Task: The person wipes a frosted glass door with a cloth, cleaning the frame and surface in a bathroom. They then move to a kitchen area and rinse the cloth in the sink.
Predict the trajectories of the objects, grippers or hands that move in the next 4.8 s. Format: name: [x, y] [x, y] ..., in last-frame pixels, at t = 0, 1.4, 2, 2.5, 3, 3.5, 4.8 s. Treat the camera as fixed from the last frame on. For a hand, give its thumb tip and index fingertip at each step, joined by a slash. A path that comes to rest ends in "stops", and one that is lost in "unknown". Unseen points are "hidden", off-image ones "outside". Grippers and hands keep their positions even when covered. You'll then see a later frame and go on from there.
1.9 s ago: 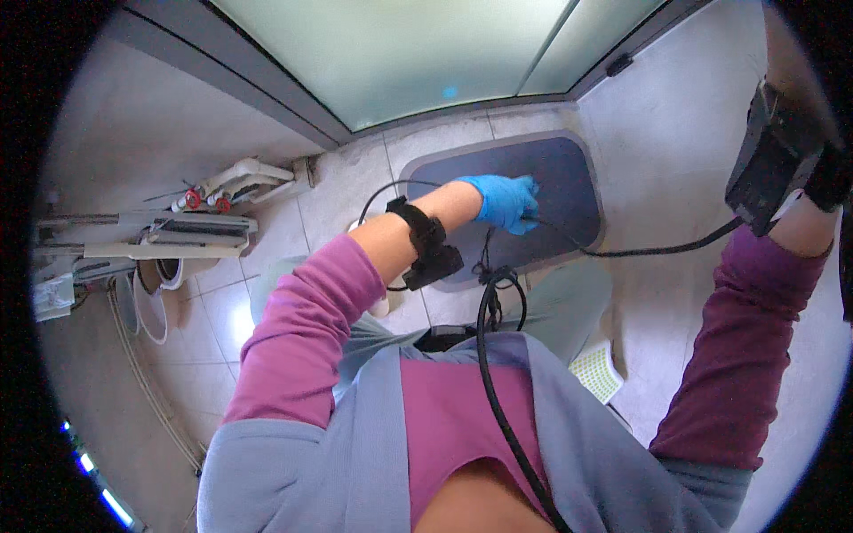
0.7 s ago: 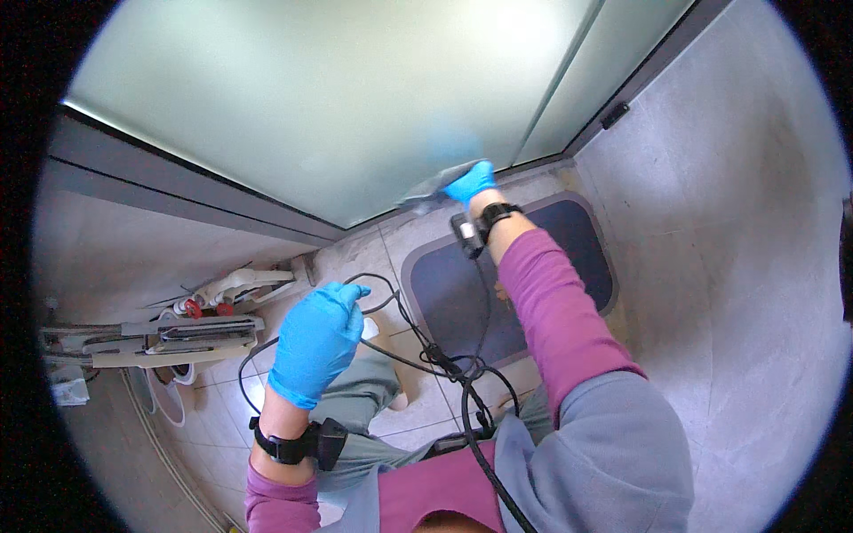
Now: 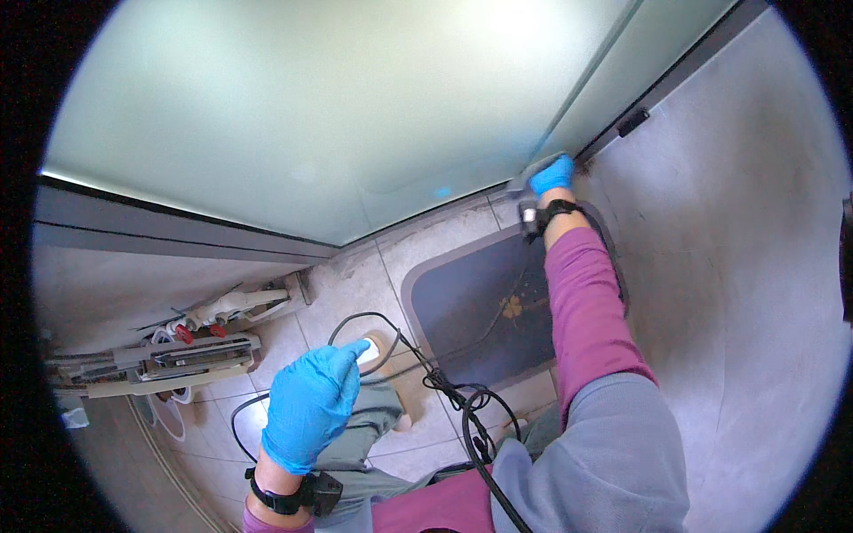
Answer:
dark gray cleaning cloth: [533, 173] [364, 232] [179, 210] hidden [237, 190] hidden hidden
left hand: [355, 375]/[361, 350] [369, 425]/[367, 415] [396, 399]/[393, 394] [403, 376]/[399, 371] [416, 384]/[412, 377] [411, 365]/[419, 352] [435, 379]/[474, 344]
right hand: [558, 148]/[544, 137] [365, 220]/[352, 220] [185, 159]/[165, 166] unknown

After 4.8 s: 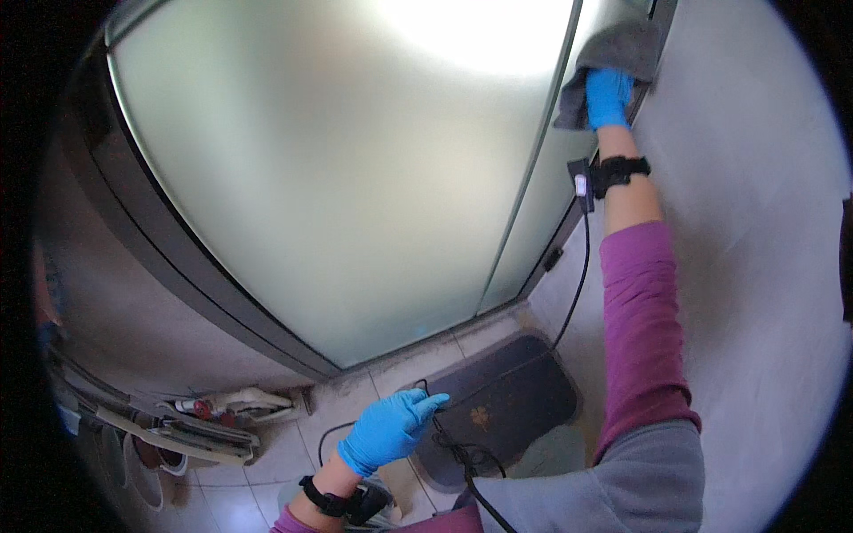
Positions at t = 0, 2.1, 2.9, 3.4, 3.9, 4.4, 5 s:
dark gray cleaning cloth: [610, 67] [562, 222] [457, 325] [470, 306] [453, 327] [495, 293] [526, 276]
left hand: [424, 423]/[446, 397] [385, 462]/[403, 447] [376, 475]/[381, 466] [382, 486]/[388, 478] [396, 489]/[395, 489] [391, 480]/[390, 479] [378, 479]/[373, 473]
right hand: [588, 56]/[595, 48] [538, 228]/[557, 212] [432, 330]/[440, 326] [439, 304]/[434, 311] [456, 316]/[459, 315] [498, 280]/[492, 281] [526, 271]/[521, 269]

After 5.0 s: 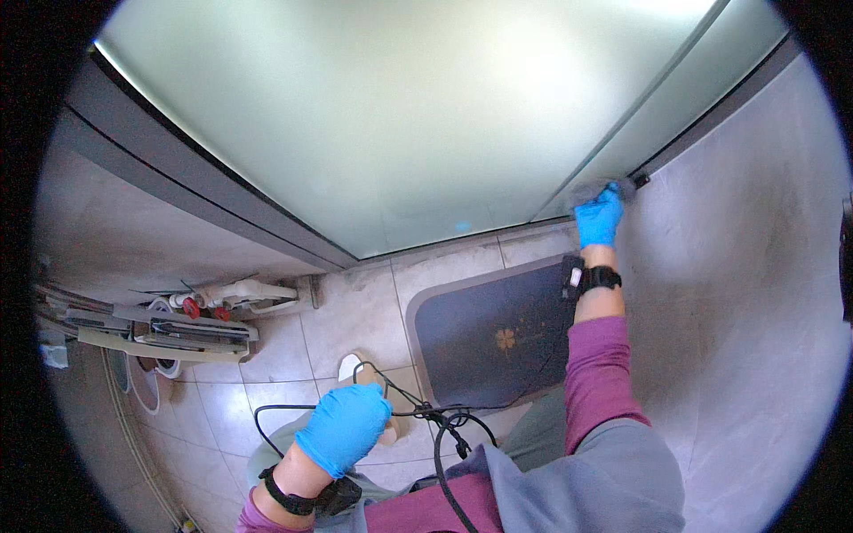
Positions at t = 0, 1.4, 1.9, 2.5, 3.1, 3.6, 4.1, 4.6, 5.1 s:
dark gray cleaning cloth: [600, 192] [577, 14] [464, 204] [399, 234] outside [324, 130] [385, 252] [433, 240] [578, 206]
left hand: [377, 418]/[373, 409] [387, 421]/[384, 418] [399, 427]/[399, 418] [399, 423]/[397, 413] [399, 402]/[391, 405] [394, 410]/[391, 404] [365, 428]/[360, 423] [368, 422]/[365, 418] [417, 424]/[425, 395]
right hand: [601, 187]/[596, 182] outside [449, 217]/[451, 204] [404, 234]/[389, 220] unknown

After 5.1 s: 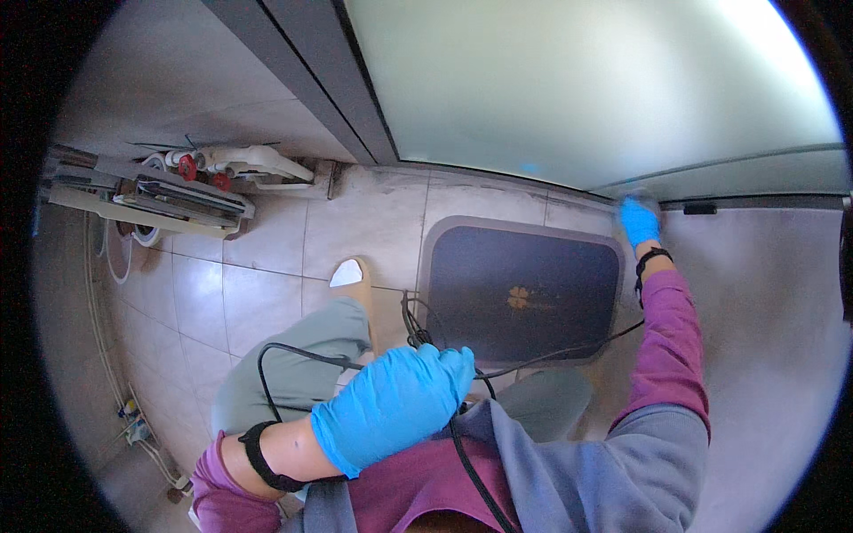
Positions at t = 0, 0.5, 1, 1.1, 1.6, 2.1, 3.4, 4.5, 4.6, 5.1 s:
dark gray cleaning cloth: [637, 203] [380, 165] [633, 209] [655, 217] [468, 147] [565, 189] [453, 173] [631, 200] [610, 182] [698, 203]
left hand: [429, 385]/[450, 354] [410, 373]/[407, 370] [392, 365]/[393, 360] [399, 368]/[398, 363] [410, 359]/[407, 357] [406, 366]/[404, 366] [399, 377]/[398, 371] [462, 365]/[471, 353] [463, 357]/[477, 344] [479, 370]/[489, 358]
right hand: [626, 208]/[625, 205] [400, 154]/[398, 158] [641, 208]/[640, 201] [647, 211]/[645, 210] [502, 147]/[507, 142] [591, 179]/[579, 169] [451, 180]/[448, 171] [642, 192]/[635, 196] [629, 181]/[628, 184] [693, 196]/[689, 193]

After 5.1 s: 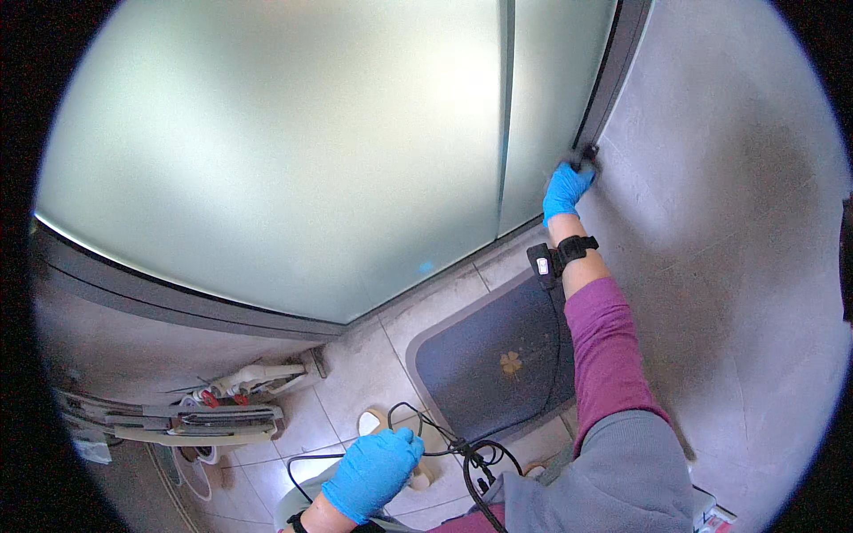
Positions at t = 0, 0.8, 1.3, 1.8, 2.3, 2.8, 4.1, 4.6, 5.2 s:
dark gray cleaning cloth: [577, 163] [552, 194] [608, 100] [624, 106] outside hidden [56, 339] [289, 115] hidden
left hand: [408, 460]/[414, 448] [436, 462]/[432, 464] [492, 404]/[497, 398] [494, 403]/[525, 394] [407, 459]/[445, 452] outside/[263, 532] [91, 341]/[64, 237] [305, 112]/[324, 107] unknown
right hand: [565, 163]/[563, 164] [549, 183]/[543, 187] [612, 96]/[608, 96] [628, 96]/[625, 98] outside unknown

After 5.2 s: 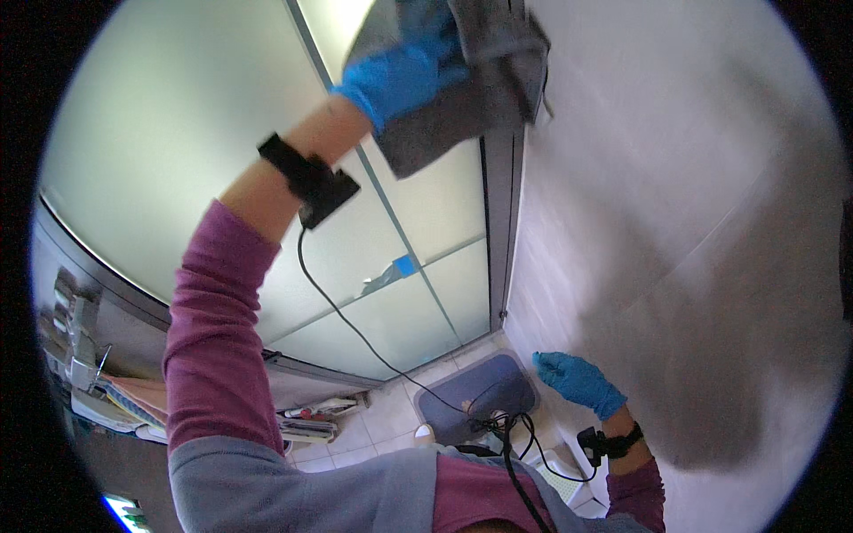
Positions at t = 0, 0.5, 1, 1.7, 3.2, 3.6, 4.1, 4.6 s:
dark gray cleaning cloth: [456, 80] [482, 155] outside outside outside outside hidden hidden
left hand: [464, 58]/[471, 18] [500, 137]/[503, 102] outside unknown
right hand: [539, 371]/[536, 359] [524, 350]/[516, 333] [526, 321]/[516, 292] [514, 315]/[502, 292] [514, 277]/[502, 261] unknown

